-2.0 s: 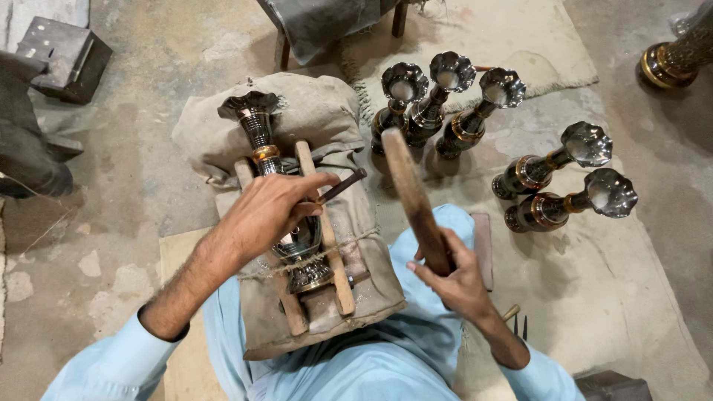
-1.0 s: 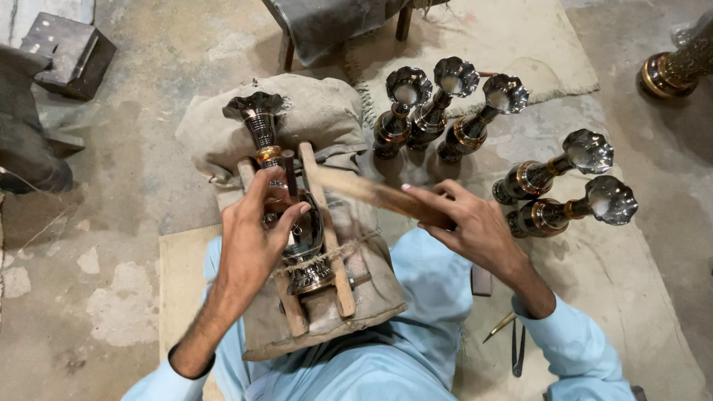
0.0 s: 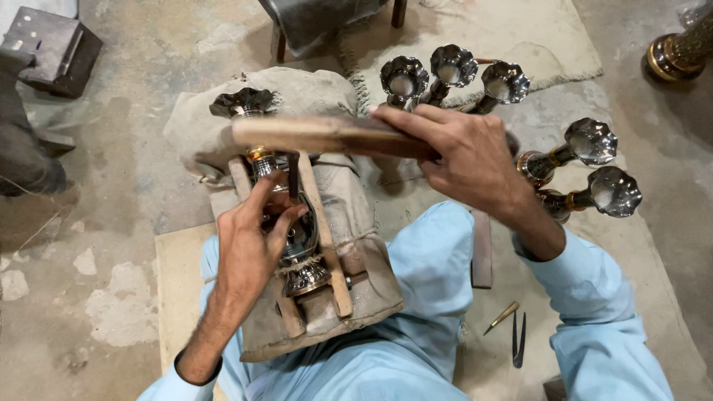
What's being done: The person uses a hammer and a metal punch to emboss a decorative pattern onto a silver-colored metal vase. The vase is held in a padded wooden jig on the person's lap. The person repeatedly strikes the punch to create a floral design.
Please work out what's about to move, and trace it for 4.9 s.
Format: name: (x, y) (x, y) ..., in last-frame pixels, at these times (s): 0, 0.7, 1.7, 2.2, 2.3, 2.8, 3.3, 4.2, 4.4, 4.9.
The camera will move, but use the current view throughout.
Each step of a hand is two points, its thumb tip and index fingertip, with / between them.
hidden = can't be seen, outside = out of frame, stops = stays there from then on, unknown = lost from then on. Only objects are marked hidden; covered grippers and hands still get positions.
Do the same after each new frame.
wooden striking stick: (373, 137) (384, 170) (422, 226) (423, 215) (420, 197) (390, 190) (416, 153) (409, 121) (412, 112) (361, 179)
dark metal punch: (293, 182) (320, 185) (346, 213) (316, 176) (303, 163) (308, 171) (310, 169) (311, 171) (308, 171) (237, 201)
left hand: (296, 211)/(285, 170) (311, 216)/(314, 178) (314, 228)/(341, 203) (315, 198)/(330, 160) (301, 197)/(302, 152) (298, 202)/(306, 162) (299, 200)/(307, 160) (300, 201)/(306, 161) (298, 201)/(304, 161) (252, 223)/(241, 184)
right hand: (423, 150)/(383, 111) (435, 205)/(416, 160) (419, 255)/(429, 234) (422, 252)/(426, 223) (421, 244)/(431, 207) (429, 223)/(408, 180) (438, 190)/(417, 133) (427, 179)/(423, 120) (430, 172)/(423, 113) (376, 219)/(348, 166)

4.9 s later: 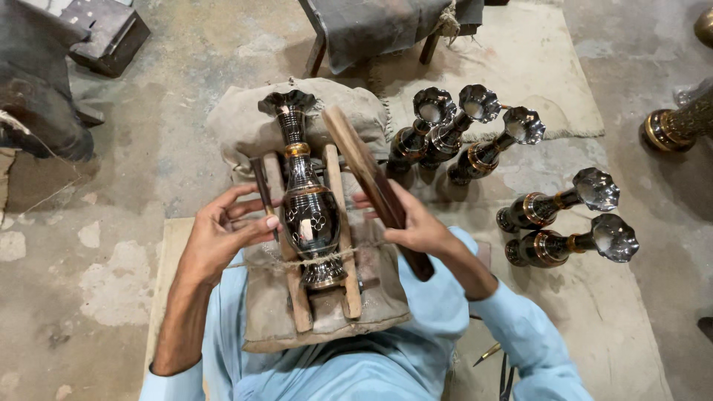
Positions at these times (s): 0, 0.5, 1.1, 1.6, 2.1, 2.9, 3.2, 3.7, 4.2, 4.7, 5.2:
wooden striking stick: (379, 194) (351, 189) (373, 207) (441, 197) (414, 187) (456, 173) (445, 171) (422, 175) (434, 179) (447, 169) (326, 180)
dark metal punch: (264, 194) (271, 210) (272, 218) (324, 202) (347, 202) (350, 206) (340, 204) (328, 205) (325, 205) (285, 221) (292, 223)
left hand: (276, 216)/(269, 179) (278, 236)/(282, 202) (284, 243)/(282, 208) (325, 221)/(320, 185) (335, 227)/(348, 189) (334, 228)/(343, 193) (330, 228)/(330, 190) (325, 227)/(318, 193) (329, 228)/(317, 191) (317, 219)/(279, 201) (318, 224)/(289, 208)
right hand: (386, 233)/(368, 180) (356, 228)/(340, 169) (385, 266)/(366, 194) (432, 241)/(437, 207) (451, 226)/(438, 178) (471, 210)/(468, 156) (468, 208)/(455, 152) (467, 202)/(427, 154) (474, 200)/(423, 154) (446, 177)/(397, 156) (363, 188)/(302, 157)

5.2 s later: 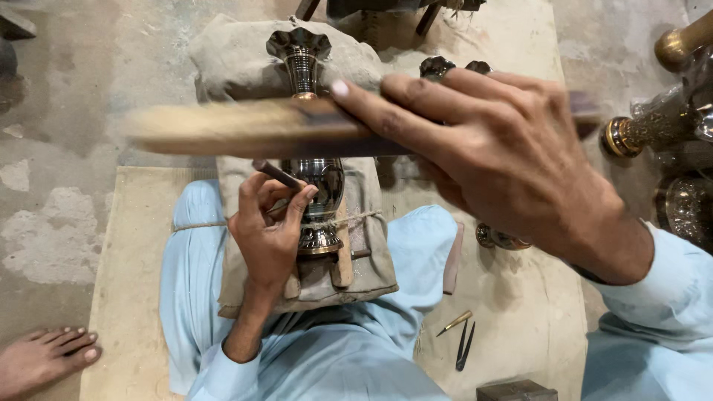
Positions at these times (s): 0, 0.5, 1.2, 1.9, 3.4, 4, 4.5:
wooden striking stick: (362, 127) (450, 137) (436, 153) (437, 204) (408, 106) (300, 89) (348, 86)
dark metal punch: (283, 177) (305, 178) (339, 161) (368, 192) (265, 165) (270, 170) (278, 164)
left hand: (312, 183)/(282, 160) (319, 180)/(297, 146) (327, 187)/(333, 146) (340, 204)/(373, 183) (297, 179)/(259, 151) (299, 178)/(263, 150) (299, 181)/(272, 152)
right hand: (396, 143)/(346, 94) (463, 143)/(412, 112) (471, 178)/(452, 129) (446, 232)/(458, 193) (425, 114)/(388, 87) (347, 80)/(264, 44) (401, 88)/(334, 42)

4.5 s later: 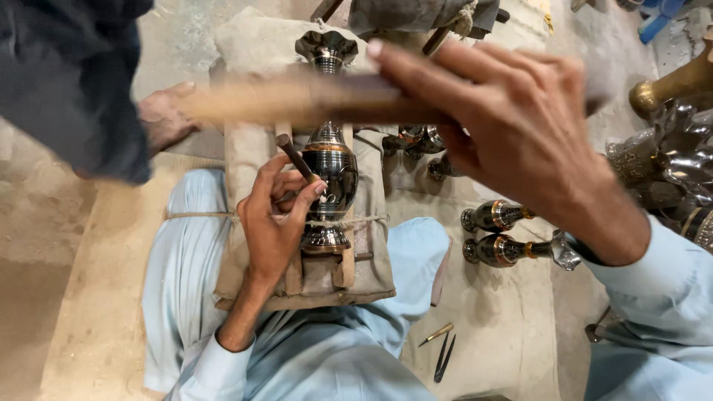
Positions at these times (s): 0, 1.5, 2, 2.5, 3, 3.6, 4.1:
wooden striking stick: (396, 98) (488, 167) (461, 142) (405, 97) (338, 117) (414, 128) (429, 121)
dark metal punch: (300, 163) (369, 187) (352, 170) (320, 167) (287, 180) (293, 183) (347, 150)
left hand: (318, 182)/(295, 151) (346, 198)/(371, 172) (334, 191)/(345, 152) (323, 190)/(313, 157) (314, 190)/(285, 164) (318, 193)/(293, 171) (347, 182)/(343, 141)
right hand: (442, 107)/(395, 56) (479, 191)/(501, 153) (478, 172)/(471, 121) (463, 113)/(429, 58) (373, 106)/(316, 71) (406, 122)/(349, 90) (482, 161)/(468, 110)

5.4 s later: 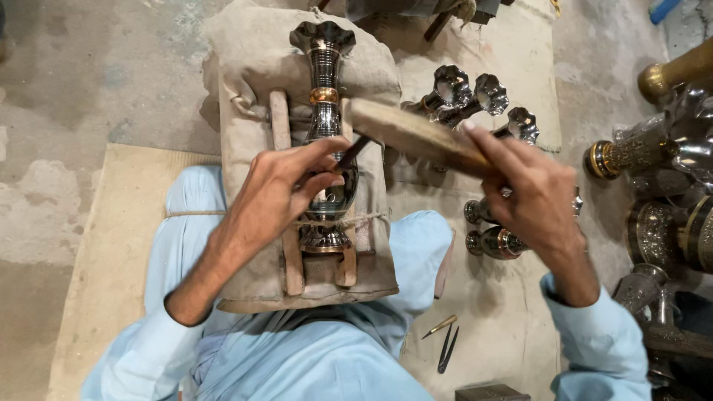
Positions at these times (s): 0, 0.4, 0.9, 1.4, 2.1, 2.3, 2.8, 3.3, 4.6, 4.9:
wooden striking stick: (437, 145) (417, 62) (366, 69) (408, 119) (391, 97) (400, 109) (403, 127) (395, 146) (408, 77) (402, 65)
dark metal punch: (350, 154) (329, 146) (305, 151) (285, 159) (292, 158) (304, 160) (339, 160) (356, 172) (335, 109) (340, 107)
left hand: (336, 179)/(348, 140) (327, 178)/(317, 137) (324, 172)/(299, 133) (317, 169)/(284, 138) (317, 176)/(287, 144) (325, 175)/(297, 138) (343, 184)/(335, 139) (341, 198)/(351, 159) (336, 145)/(329, 93) (334, 149)/(332, 103)
right hand: (487, 166)/(475, 127) (472, 126)/(469, 59) (440, 118)/(399, 40) (448, 136)/(405, 88) (404, 88)/(354, 60) (429, 106)/(378, 68) (454, 141)/(437, 103) (449, 170)/(444, 138) (465, 106)/(441, 58) (444, 105)/(437, 63)

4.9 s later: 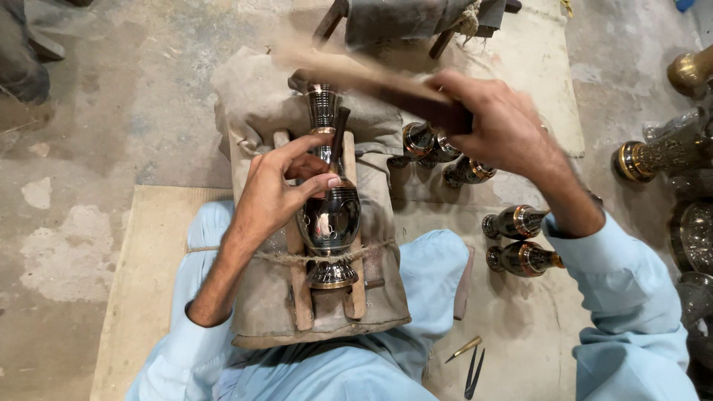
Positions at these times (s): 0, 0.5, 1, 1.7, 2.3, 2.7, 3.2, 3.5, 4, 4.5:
wooden striking stick: (396, 91) (400, 81) (429, 100) (462, 132) (416, 146) (471, 77) (412, 39) (345, 8) (316, 4) (314, 14)
dark metal punch: (338, 139) (344, 142) (351, 149) (361, 167) (352, 149) (354, 154) (313, 145) (288, 137) (278, 144) (268, 154)
left hand: (334, 179)/(331, 135) (338, 182)/(337, 137) (339, 185)/(344, 141) (342, 198)/(361, 155) (338, 186)/(349, 141) (335, 188)/(350, 144) (322, 176)/(311, 136) (310, 172)/(289, 138) (307, 174)/(279, 145) (307, 174)/(275, 154)
right hand: (442, 126)/(429, 86) (447, 145)/(439, 103) (448, 161)/(450, 118) (462, 175)/(461, 143) (456, 186)/(442, 136) (478, 142)/(488, 82) (449, 99)/(439, 39) (385, 37)/outside (316, 28)/outside (341, 30)/outside

